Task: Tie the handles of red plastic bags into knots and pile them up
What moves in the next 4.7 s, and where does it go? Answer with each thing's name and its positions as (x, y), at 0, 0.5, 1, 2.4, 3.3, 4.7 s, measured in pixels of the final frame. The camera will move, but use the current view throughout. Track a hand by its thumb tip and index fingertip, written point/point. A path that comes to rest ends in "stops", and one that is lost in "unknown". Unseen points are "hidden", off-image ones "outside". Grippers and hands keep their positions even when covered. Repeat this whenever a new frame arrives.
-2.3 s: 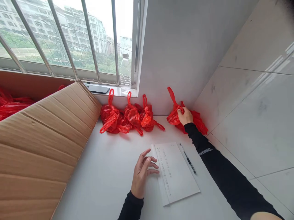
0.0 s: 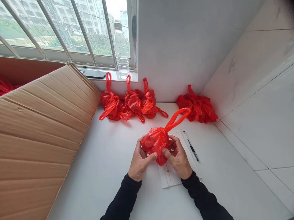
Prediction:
knotted red plastic bag: (156, 143) (149, 139) (150, 139) (156, 142) (156, 146) (157, 147)
left hand: (158, 152)/(149, 136) (144, 143)/(140, 134) (148, 147)/(141, 132) (145, 148)/(143, 135) (147, 148)/(146, 134) (147, 149)/(146, 137)
right hand: (164, 148)/(166, 138) (165, 147)/(165, 136) (165, 147)/(165, 137) (166, 148)/(163, 143) (162, 157)/(160, 143) (161, 159)/(160, 144)

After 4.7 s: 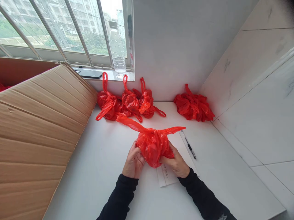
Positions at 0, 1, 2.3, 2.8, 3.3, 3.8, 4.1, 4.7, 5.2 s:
left hand: (144, 149)/(144, 137) (151, 148)/(145, 136) (151, 149)/(144, 135) (151, 148)/(145, 137) (152, 148)/(145, 134) (150, 149)/(144, 134) (150, 148)/(144, 134) (151, 148)/(143, 135) (148, 147)/(141, 133)
right hand: (158, 158)/(157, 143) (159, 155)/(158, 143) (157, 160)/(156, 142) (155, 160)/(156, 139) (162, 146)/(158, 140) (161, 146)/(157, 144) (157, 153)/(157, 150) (160, 148)/(156, 148) (162, 145)/(158, 142)

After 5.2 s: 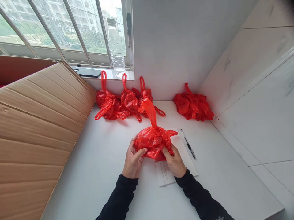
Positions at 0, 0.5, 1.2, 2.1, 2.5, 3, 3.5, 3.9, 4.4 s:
knotted red plastic bag: (153, 143) (152, 144) (153, 146) (150, 144) (153, 152) (151, 147) (152, 146) (153, 145) (157, 146)
left hand: (147, 146)/(140, 133) (144, 147)/(137, 131) (145, 151)/(141, 132) (140, 147)/(136, 133) (143, 151)/(142, 145) (146, 147)/(141, 135) (147, 145)/(142, 136) (144, 143)/(143, 136) (145, 143)/(147, 138)
right hand: (161, 145)/(157, 142) (155, 154)/(156, 143) (157, 156)/(156, 152) (160, 151)/(157, 144) (155, 163)/(154, 149) (158, 156)/(156, 141) (156, 156)/(154, 141) (155, 155)/(153, 142) (156, 154)/(154, 147)

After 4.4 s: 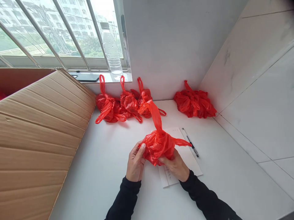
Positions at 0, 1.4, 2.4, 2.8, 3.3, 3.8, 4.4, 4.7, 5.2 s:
knotted red plastic bag: (158, 147) (146, 157) (102, 123) (103, 126) stops
knotted red plastic bag: (183, 101) (183, 101) (183, 101) (183, 101) (180, 97) (143, 139) (144, 145) (143, 149) (145, 147)
left hand: (145, 144)/(148, 139) (141, 151)/(143, 152) (114, 132)/(107, 125) (137, 146)/(132, 137) (137, 149)/(134, 142) (132, 145)/(138, 137) (136, 152)/(134, 147) (138, 150)/(135, 146) (137, 148)/(137, 142)

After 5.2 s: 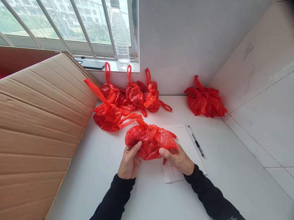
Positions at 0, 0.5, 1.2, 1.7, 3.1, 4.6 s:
knotted red plastic bag: (150, 141) (156, 143) (156, 144) (157, 145) stops
left hand: (141, 142)/(142, 135) (154, 151)/(152, 139) (149, 146)/(148, 139) (150, 148)/(151, 142) (151, 147)/(152, 141) (154, 150)/(152, 142)
right hand: (162, 147)/(158, 146) (161, 146)/(161, 148) (159, 151)/(160, 153) (159, 152)/(157, 147) (162, 148)/(159, 139) (157, 154)/(155, 144)

